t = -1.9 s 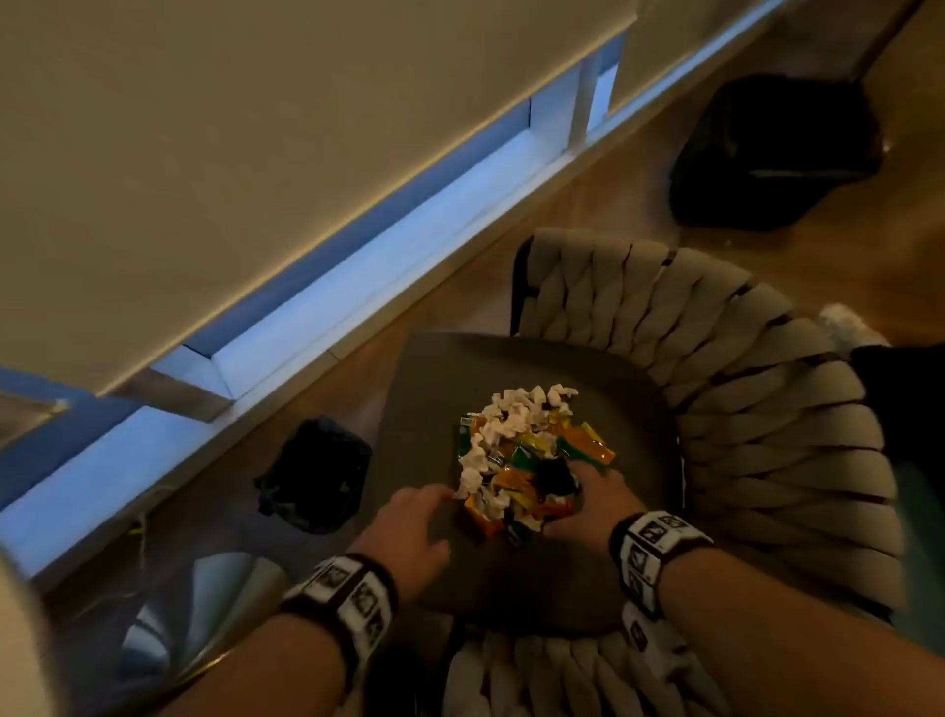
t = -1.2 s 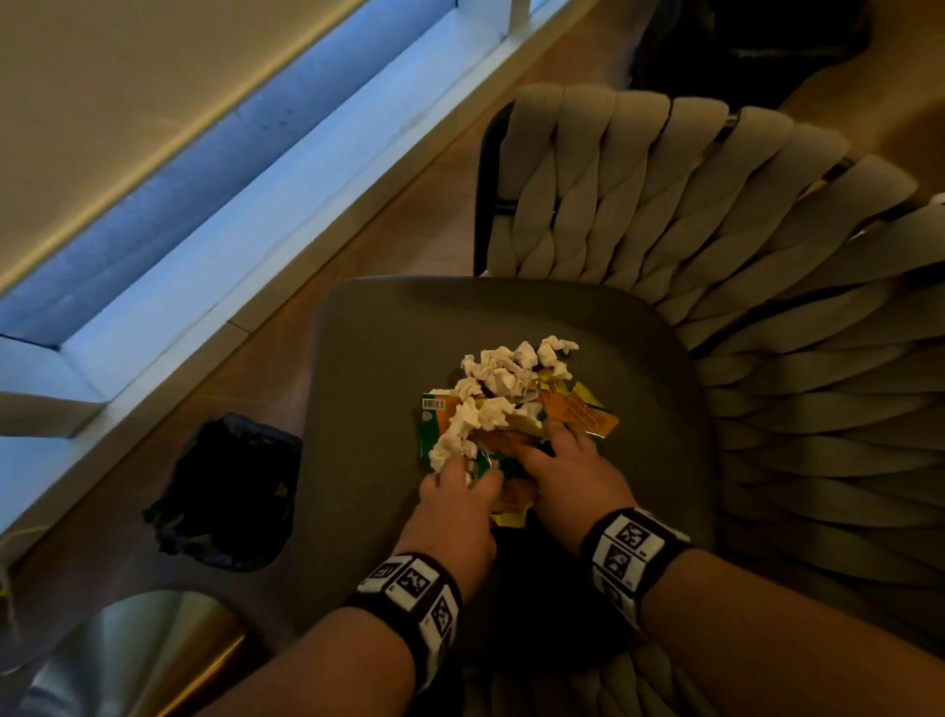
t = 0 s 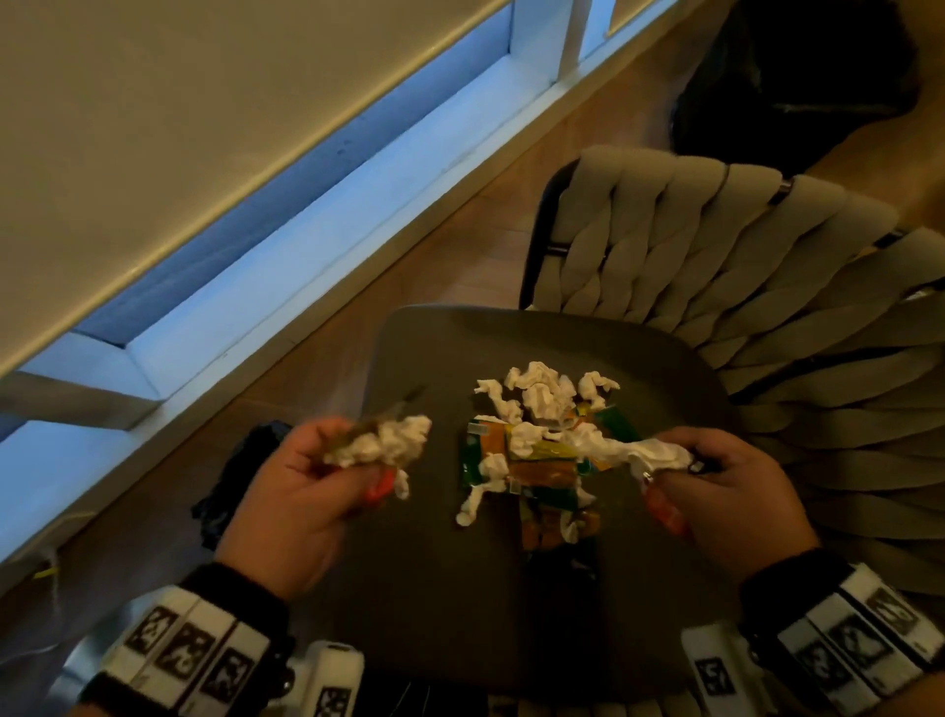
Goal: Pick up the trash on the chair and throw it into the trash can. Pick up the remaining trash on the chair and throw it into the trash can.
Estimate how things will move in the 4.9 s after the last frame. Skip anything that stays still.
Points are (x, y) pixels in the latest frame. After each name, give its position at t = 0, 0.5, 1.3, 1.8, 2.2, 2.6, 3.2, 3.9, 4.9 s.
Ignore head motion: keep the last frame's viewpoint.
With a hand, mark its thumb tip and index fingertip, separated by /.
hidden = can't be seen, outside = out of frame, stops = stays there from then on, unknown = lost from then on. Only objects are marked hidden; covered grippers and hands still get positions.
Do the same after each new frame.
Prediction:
bunch of tissue and colorful wrappers: (381, 446) (243, 496) hidden hidden hidden hidden hidden hidden hidden
twisted tissue with red wrapper: (647, 464) (525, 455) (257, 473) hidden hidden hidden hidden hidden hidden
orange-green wrapper with small tissue: (487, 461) (487, 461) (487, 461) (487, 461) (487, 461) (487, 461) (501, 432) (505, 443) (441, 424)
bunch of tissue wads and snack wrappers: (554, 451) (554, 451) (554, 451) (554, 451) (554, 451) (554, 451) (565, 438) (566, 435) (611, 434)
left hand: (386, 480)/(377, 434) (257, 495)/(240, 500) (67, 479)/(74, 472) (175, 540)/(174, 543) (273, 460)/(268, 436) (512, 542)/(487, 426) (492, 469)/(508, 451) (510, 476)/(475, 399) (444, 434)/(451, 412)
right hand: (650, 480)/(641, 456) (519, 475)/(531, 432) (271, 472)/(259, 471) (251, 471)/(288, 444) (348, 423)/(339, 399) (598, 505)/(635, 452) (579, 520)/(581, 421) (563, 468)/(596, 416) (620, 448)/(617, 436)

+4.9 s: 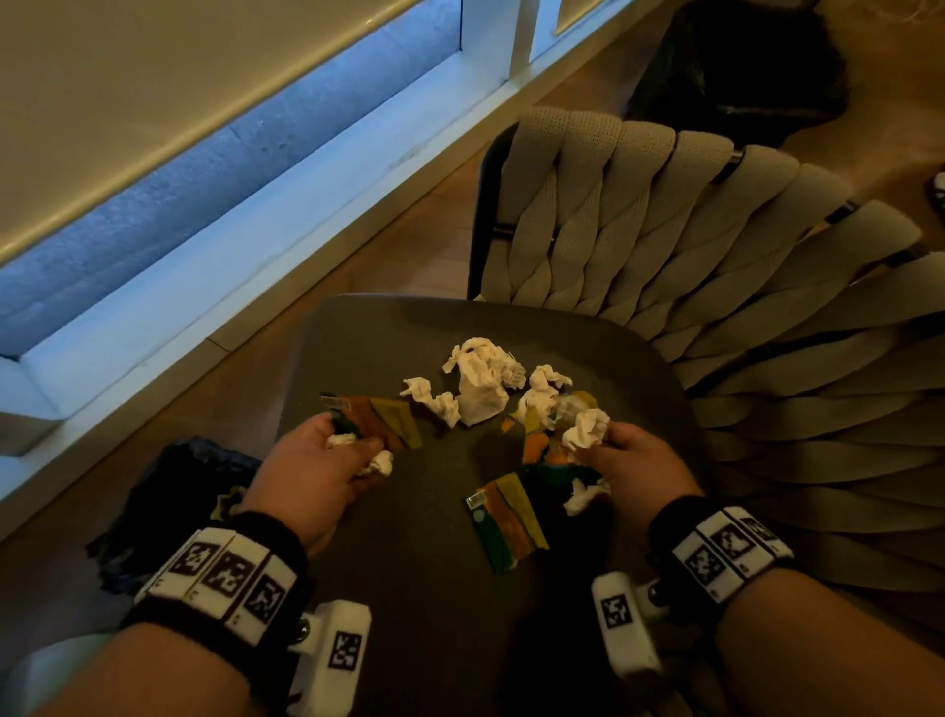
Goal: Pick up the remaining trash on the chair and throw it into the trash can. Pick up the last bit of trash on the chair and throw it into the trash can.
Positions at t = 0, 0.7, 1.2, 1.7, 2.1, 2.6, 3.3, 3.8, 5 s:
orange-green wrapper with small tissue: (369, 432) (155, 527) hidden hidden hidden hidden hidden hidden hidden
bunch of tissue wads and snack wrappers: (564, 436) (421, 437) (210, 470) (171, 516) hidden hidden hidden hidden hidden
crumpled white tissue clump: (478, 378) (478, 378) (478, 378) (478, 378) (478, 378) (480, 379) (483, 379) (371, 386) (124, 530)
striped snack wrapper with paper scrap: (508, 520) (508, 520) hidden hidden hidden (501, 512) (509, 431) (477, 453) (259, 521)
left hand: (372, 443)/(382, 418) (144, 523)/(143, 526) (194, 610)/(211, 641) (228, 611)/(241, 626) (163, 509)/(172, 505) (472, 435)/(439, 350) (479, 379)/(480, 366) (376, 388)/(380, 375) (118, 529)/(128, 527)
right hand: (572, 450)/(568, 437) (392, 454)/(403, 424) (196, 483)/(176, 471) (142, 522)/(189, 496) (185, 440)/(184, 436) (491, 568)/(505, 467) (518, 408)/(517, 369) (483, 446)/(459, 359) (181, 522)/(174, 524)

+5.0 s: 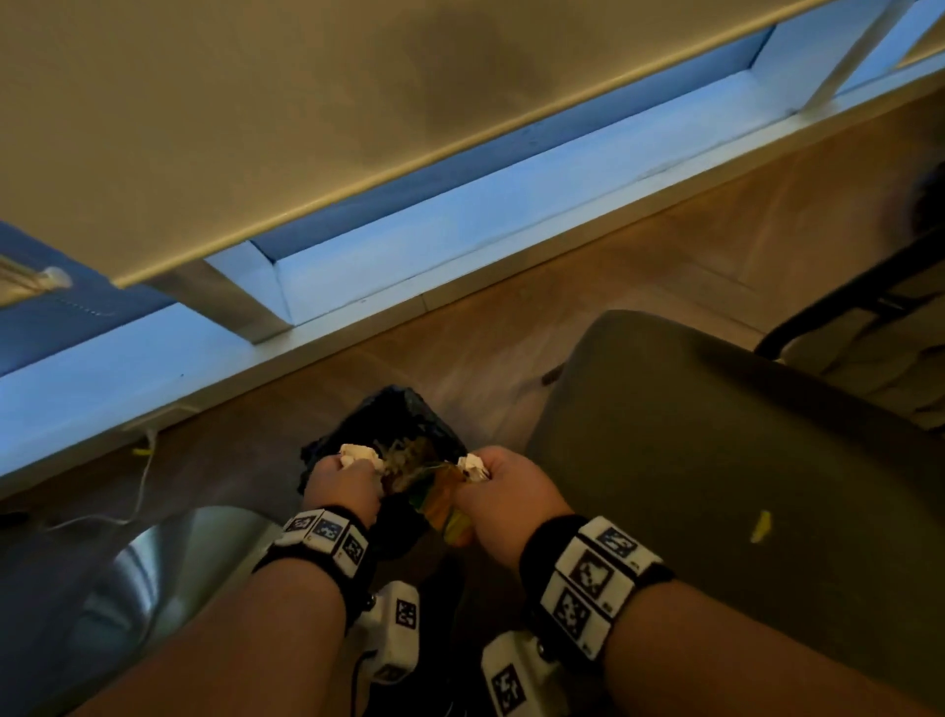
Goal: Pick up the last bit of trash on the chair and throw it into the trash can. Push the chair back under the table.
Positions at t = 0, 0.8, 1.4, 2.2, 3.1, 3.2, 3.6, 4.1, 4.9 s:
striped snack wrapper with paper scrap: (453, 495) (412, 457) (412, 457) (412, 457) hidden hidden hidden hidden hidden
woven-back chair with olive seat: (768, 480) (768, 480) (768, 480) (768, 480) (768, 480) (768, 480) (776, 517) (767, 558) outside
left hand: (368, 461)/(368, 459) (355, 473)/(354, 482) (793, 547)/(795, 507) (408, 445)/(417, 457) (781, 554)/(776, 564) outside outside outside unknown
right hand: (455, 492)/(448, 490) (403, 447)/(416, 433) (844, 553)/(827, 537) (744, 522)/(740, 513) outside outside outside unknown

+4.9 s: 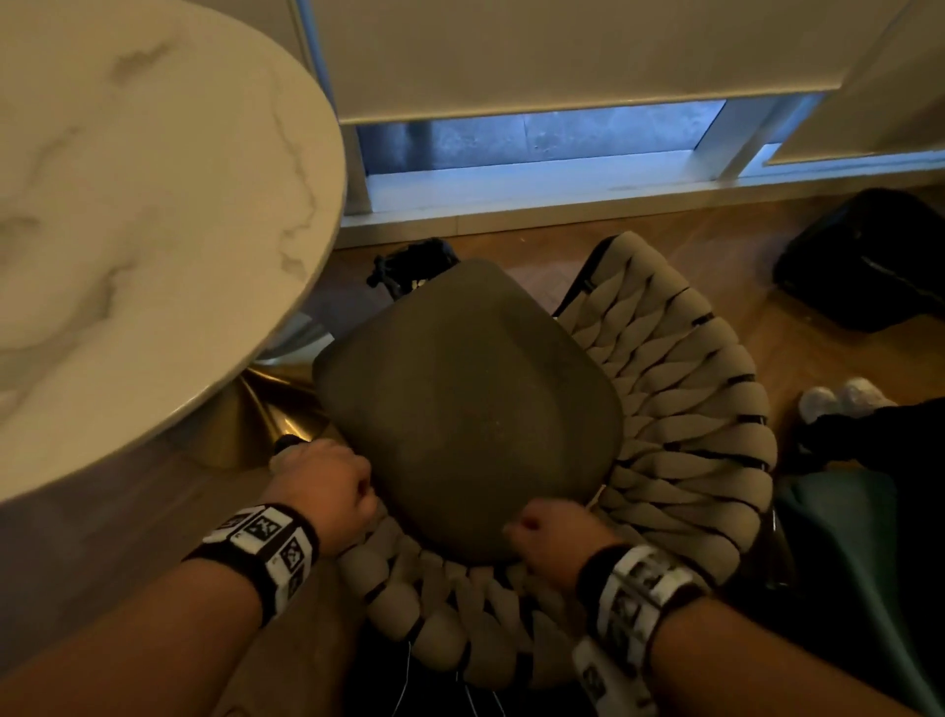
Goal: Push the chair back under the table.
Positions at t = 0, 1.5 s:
woven-back chair with olive seat: (546, 444) (410, 455)
left hand: (376, 486)/(363, 495) (201, 599)/(169, 613)
right hand: (503, 530)/(518, 554) (510, 327)/(512, 297)

